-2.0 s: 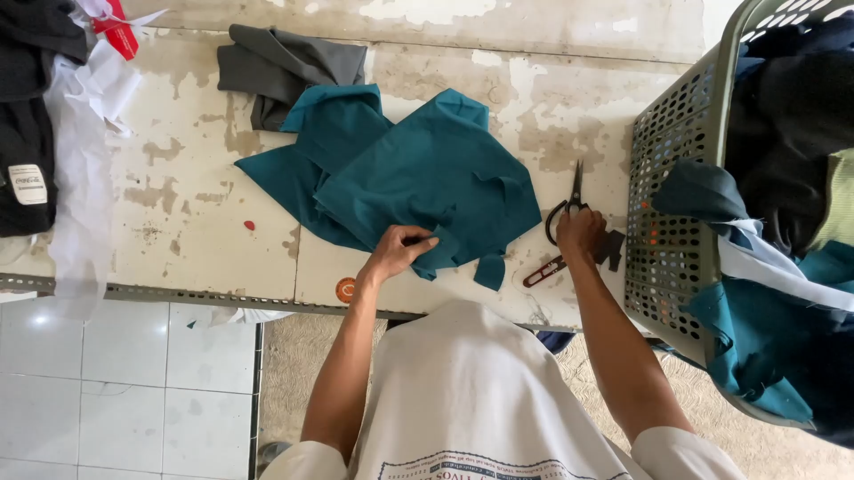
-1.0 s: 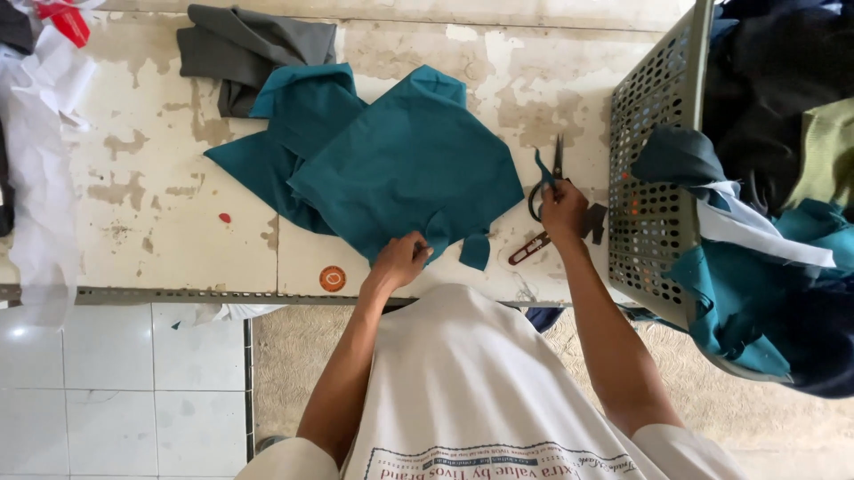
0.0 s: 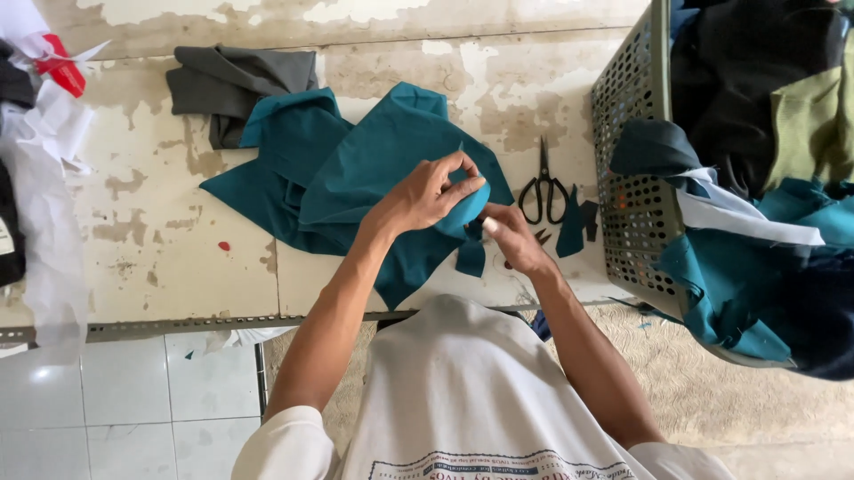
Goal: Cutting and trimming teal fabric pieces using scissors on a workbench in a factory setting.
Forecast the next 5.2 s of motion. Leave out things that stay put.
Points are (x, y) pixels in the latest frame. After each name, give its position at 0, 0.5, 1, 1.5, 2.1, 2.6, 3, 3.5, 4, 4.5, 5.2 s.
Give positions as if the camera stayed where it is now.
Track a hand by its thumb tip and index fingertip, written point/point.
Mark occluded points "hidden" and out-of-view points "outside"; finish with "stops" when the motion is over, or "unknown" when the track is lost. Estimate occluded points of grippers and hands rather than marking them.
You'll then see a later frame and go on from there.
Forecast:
black scissors: (544, 185) (564, 186) (556, 196) (544, 232) (487, 255) (483, 251) (481, 248) stops
left hand: (480, 179)/(476, 183) (465, 142)/(464, 144) (463, 141)/(465, 150) (478, 139)/(478, 149) (486, 143)/(487, 157) stops
right hand: (476, 220)/(455, 219) (545, 196)/(560, 193) (545, 208)/(578, 194) (531, 236)/(530, 221) (478, 263)/(469, 251) (473, 256)/(471, 243) (470, 254)/(469, 243) stops

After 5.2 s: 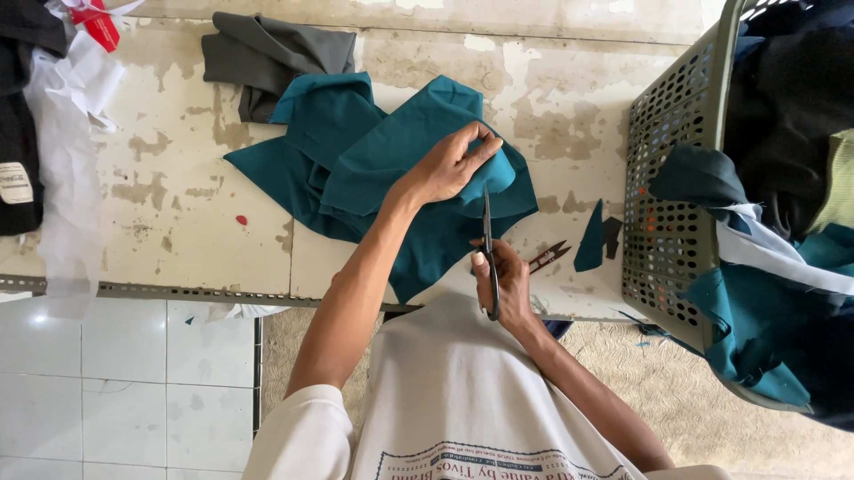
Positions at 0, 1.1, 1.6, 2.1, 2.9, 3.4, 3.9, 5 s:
left hand: (495, 142)/(494, 152) (496, 146)/(494, 156) (499, 150)/(495, 159) (483, 178)/(479, 176) (468, 197)/(483, 167) (470, 199)/(489, 165) (472, 201)/(492, 169) (473, 201)/(496, 171)

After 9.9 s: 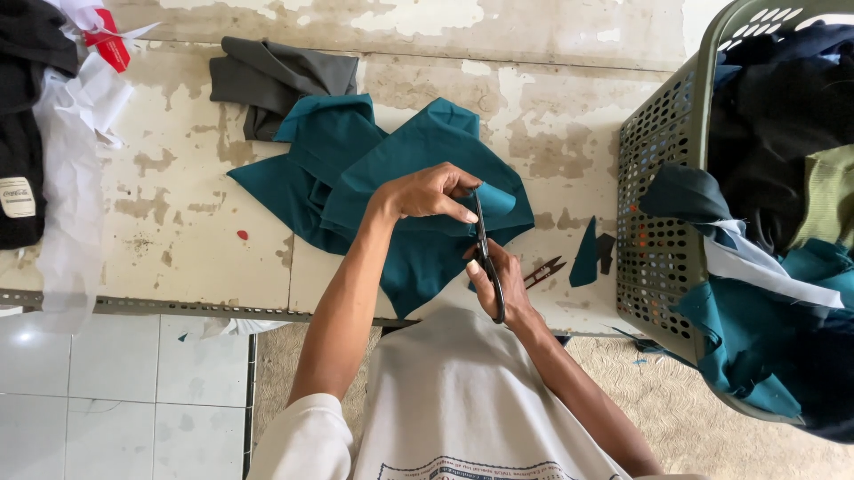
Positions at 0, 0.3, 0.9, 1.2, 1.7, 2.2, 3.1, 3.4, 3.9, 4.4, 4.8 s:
black scissors: (484, 251) (484, 252) (487, 249) (492, 249) (494, 251) (492, 250) (537, 225) (562, 224) (567, 206) (564, 214) (564, 214)
left hand: (479, 218)/(499, 194) (478, 217)/(501, 193) (481, 219)/(504, 192) (482, 218)/(507, 187) (482, 220)/(510, 187) (479, 220)/(508, 191) (460, 173)/(467, 154) (431, 175)/(439, 149) (428, 261)/(442, 246) (434, 281)/(443, 265) (438, 276)/(441, 258)
right hand: (469, 263)/(463, 263) (470, 256)/(463, 262) (476, 247)/(467, 265) (479, 253)/(467, 262) (482, 256)/(468, 260) (480, 247)/(468, 260) (518, 216)/(532, 218) (556, 230)/(570, 229) (559, 215)/(582, 203) (513, 216)/(516, 196) (508, 224)/(504, 216)

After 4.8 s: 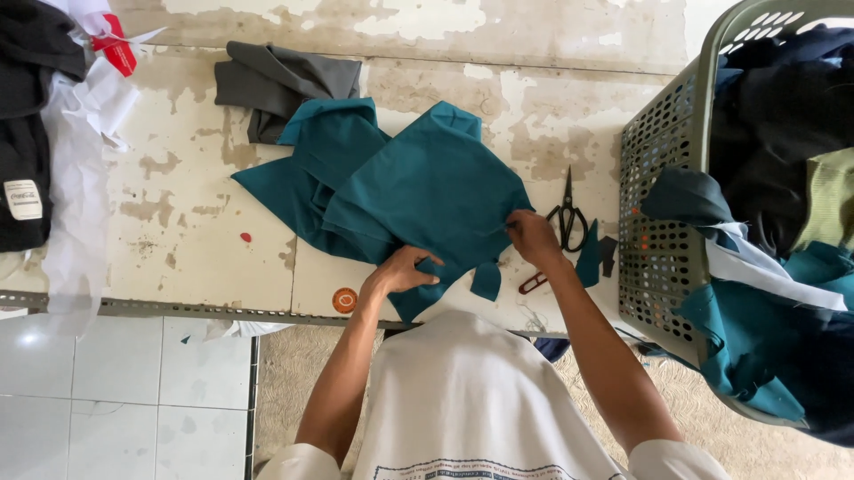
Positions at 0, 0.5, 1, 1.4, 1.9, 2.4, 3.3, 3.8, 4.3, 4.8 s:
large teal fabric: (408, 191) (409, 192) (406, 198) (407, 205) (404, 209) (404, 214) (397, 198) (394, 200) (391, 205) (383, 204)
small teal fabric scrap: (503, 224) (604, 240) stops
left hand: (441, 279)/(444, 261) (445, 249)/(447, 231) (440, 209)/(430, 174) (388, 160)/(376, 137) (414, 150)/(401, 127) (447, 159)/(441, 138) (406, 213)/(482, 197) (458, 185)/(444, 174) (427, 201)/(396, 189) (408, 208)/(449, 211)
right hand: (511, 228)/(507, 220) (578, 271)/(586, 265) (495, 219)/(503, 206) (541, 207)/(533, 214) (520, 210)/(518, 207) (458, 188)/(460, 159) (487, 162)/(478, 145) (495, 179)/(491, 167) (496, 182)/(488, 173) (480, 175)/(478, 171)

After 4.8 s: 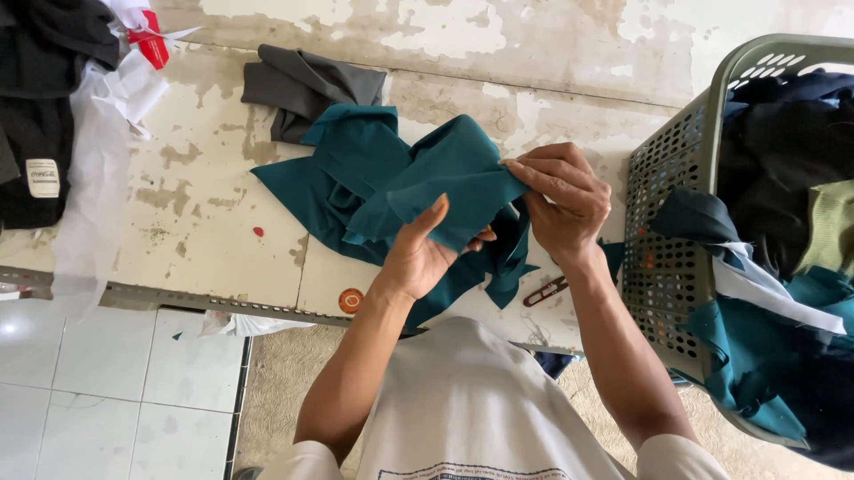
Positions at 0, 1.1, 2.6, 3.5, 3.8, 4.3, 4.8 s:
left hand: (441, 198)/(479, 204) (480, 220)/(484, 212) (489, 227)/(490, 221) (478, 217)/(481, 210) (484, 209)/(493, 204) (484, 197)/(486, 216) (494, 213)/(475, 249)
right hand: (510, 173)/(509, 168) (520, 238)/(503, 226) (518, 232)/(508, 233) (529, 237)/(526, 243) (581, 236)/(577, 243) (581, 243)/(584, 243) (492, 262)/(484, 258)

